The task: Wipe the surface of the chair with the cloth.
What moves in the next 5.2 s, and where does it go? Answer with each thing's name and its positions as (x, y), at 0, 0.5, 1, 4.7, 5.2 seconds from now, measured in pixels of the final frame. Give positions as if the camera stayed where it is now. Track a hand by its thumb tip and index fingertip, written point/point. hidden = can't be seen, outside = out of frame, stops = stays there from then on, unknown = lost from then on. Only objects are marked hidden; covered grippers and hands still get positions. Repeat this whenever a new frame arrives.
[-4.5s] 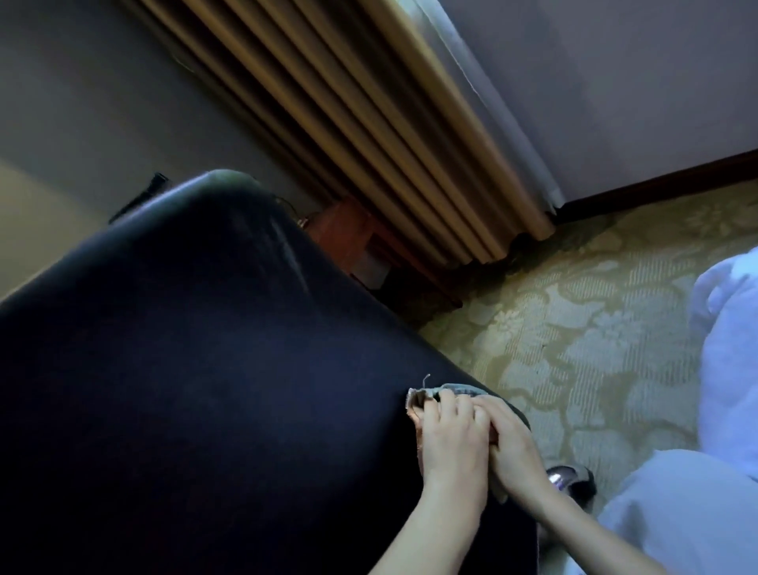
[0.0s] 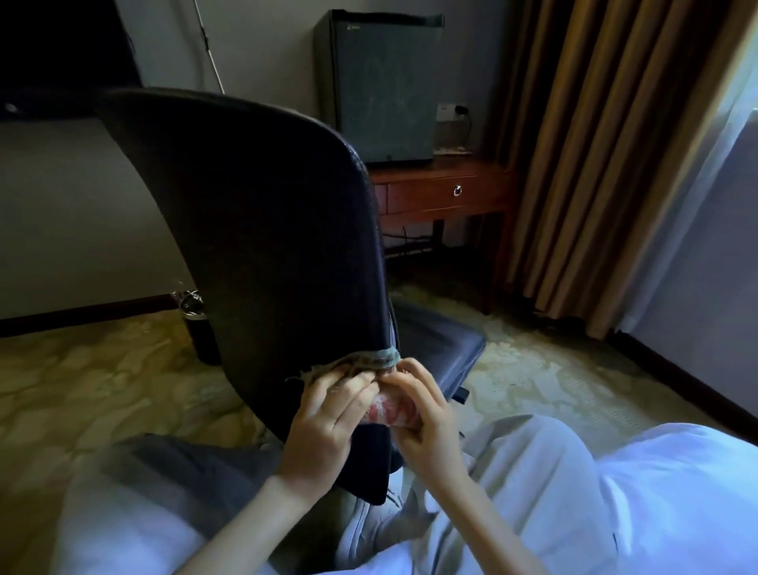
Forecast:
pink and white cloth with grey-green edge: (377, 389) (273, 304) (254, 341) hidden (284, 323)
black leather swivel chair: (296, 279) (314, 295) (288, 301) hidden (305, 285)
right hand: (399, 415)/(385, 373) (303, 330)/(284, 285) (285, 368)/(263, 322) unknown

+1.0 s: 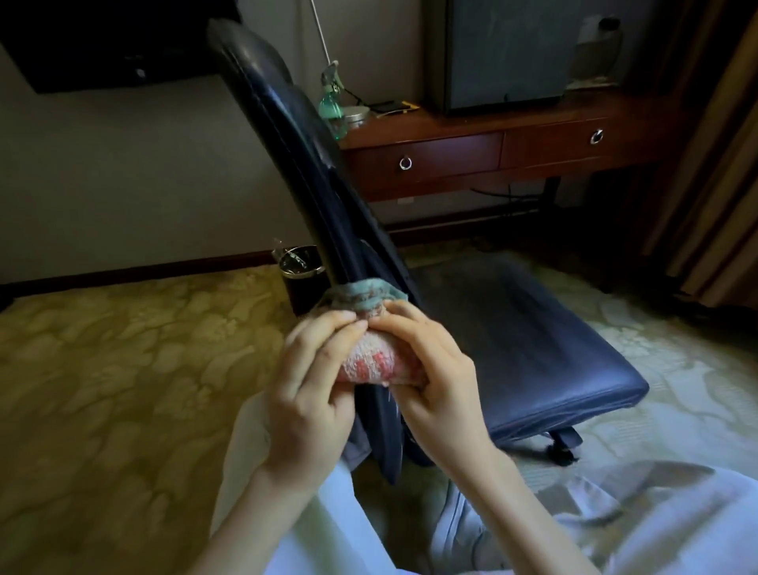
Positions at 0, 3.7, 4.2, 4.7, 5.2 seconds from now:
pink and white cloth with grey-green edge: (367, 338) hidden (402, 317) (403, 434) (430, 266)
black leather swivel chair: (409, 290) hidden (430, 269) (406, 303) (403, 222)

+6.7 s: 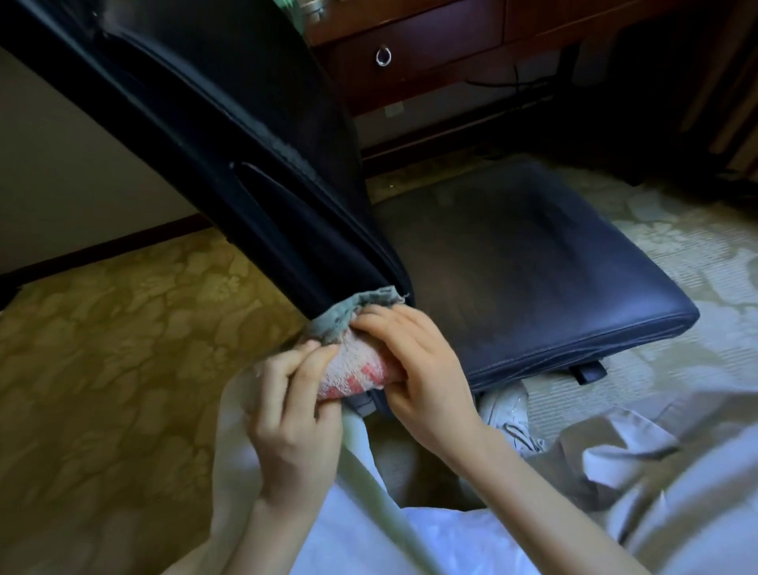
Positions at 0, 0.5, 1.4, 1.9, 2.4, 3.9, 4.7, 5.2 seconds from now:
pink and white cloth with grey-green edge: (355, 350) (375, 392) (376, 402) (350, 380) (360, 396) (375, 408) (415, 389) (512, 376)
black leather swivel chair: (379, 237) (382, 243) (388, 249) (378, 249) (381, 250) (398, 260) (394, 252) (392, 260)
left hand: (301, 379)/(324, 348) (356, 420)/(364, 397) (368, 420)/(363, 404) (341, 410)/(327, 372) (353, 418)/(344, 391) (364, 424)/(354, 404) (395, 403)/(412, 395) (495, 389)/(509, 376)
right hand: (377, 359)/(358, 316) (387, 399)/(375, 370) (388, 410)/(373, 385) (371, 387)/(351, 355) (371, 408)/(362, 379) (391, 427)/(374, 392) (430, 405)/(413, 389) (532, 383)/(510, 371)

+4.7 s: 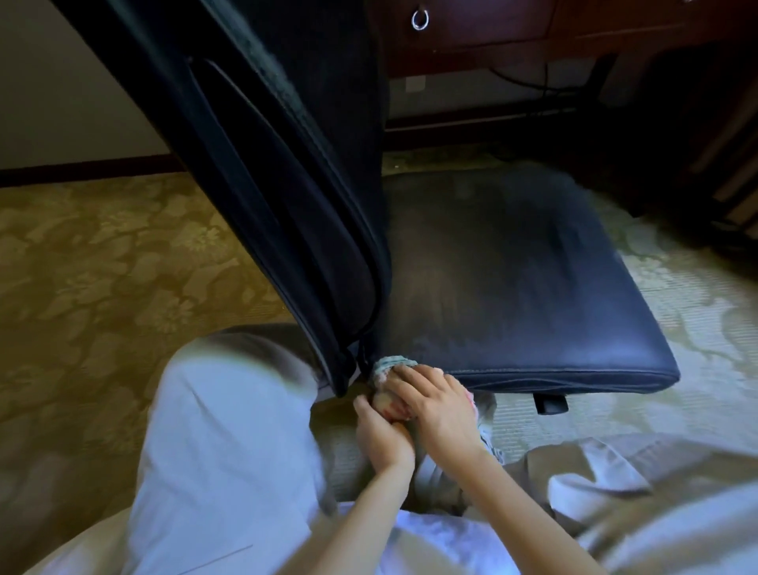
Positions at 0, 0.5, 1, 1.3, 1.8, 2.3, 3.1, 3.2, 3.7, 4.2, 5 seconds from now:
pink and white cloth with grey-green edge: (391, 385) (493, 389) (426, 386) (369, 375) (354, 355) (456, 386) (399, 370) (400, 370) (542, 401) (601, 411) (536, 377)
black leather swivel chair: (397, 237) (392, 245) (389, 241) (383, 244) (388, 240) (390, 245) (390, 246) (394, 243) (415, 249) (418, 252) (438, 251)
left hand: (367, 396)/(387, 391) (473, 399)/(490, 388) (424, 409)/(416, 398) (347, 388)/(361, 385) (335, 366)/(348, 358) (442, 397)/(456, 403) (401, 398)/(394, 377) (400, 393)/(393, 374) (541, 427)/(535, 413) (599, 442)/(594, 427) (505, 395)/(515, 369)
right hand: (405, 406)/(389, 385) (513, 401)/(492, 384) (437, 394)/(424, 378) (382, 397)/(370, 372) (367, 379)/(352, 347) (473, 409)/(457, 396) (419, 391)/(412, 368) (422, 393)/(413, 366) (574, 435)/(568, 404) (631, 452)/(629, 411) (572, 405)/(561, 380)

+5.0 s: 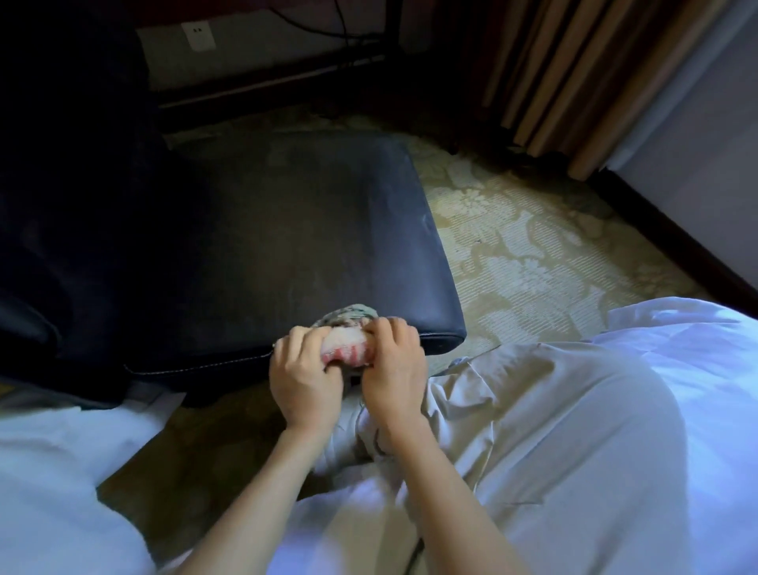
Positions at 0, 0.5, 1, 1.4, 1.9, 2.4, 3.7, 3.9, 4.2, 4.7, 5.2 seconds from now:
pink and white cloth with grey-green edge: (347, 339) (423, 331) (190, 372) (207, 379) (289, 351) (169, 272) hidden hidden hidden hidden hidden
black leather swivel chair: (195, 237) (194, 232) (147, 231) (135, 232) (96, 217) (170, 131) stops
left hand: (322, 369)/(327, 338) (392, 364)/(404, 334) (153, 419)/(161, 381) (172, 421)/(173, 390) (241, 393)/(256, 357) (61, 349)/(79, 262) unknown
right hand: (380, 356)/(372, 334) (443, 359)/(437, 320) (211, 394)/(205, 362) (243, 396)/(226, 366) (331, 370)/(313, 333) (277, 315)/(216, 230) unknown

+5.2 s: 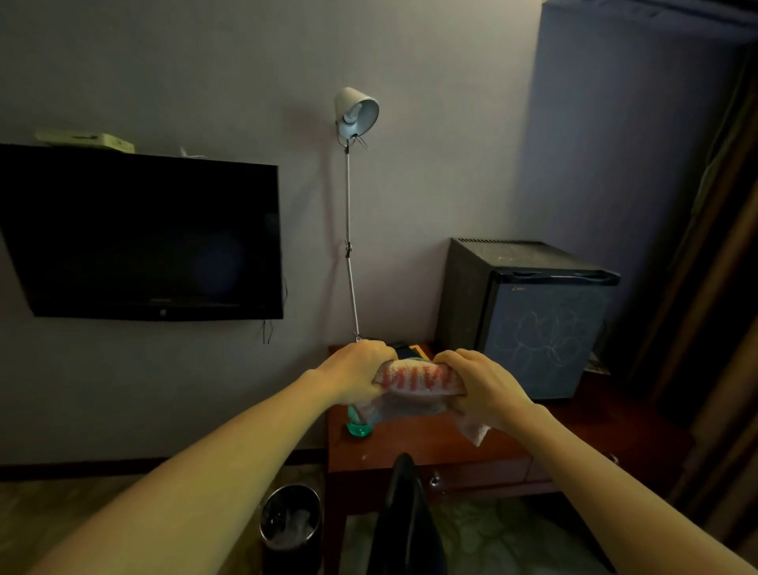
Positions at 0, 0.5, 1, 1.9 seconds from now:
pink and white cloth with grey-green edge: (417, 387) (344, 343) (342, 350) (347, 314)
left hand: (388, 385)/(391, 369) (321, 340)/(328, 328) (316, 349)/(324, 335) (331, 311)/(338, 302)
right hand: (441, 396)/(431, 355) (360, 351)/(357, 320) (357, 356)/(354, 322) (359, 319)/(360, 296)

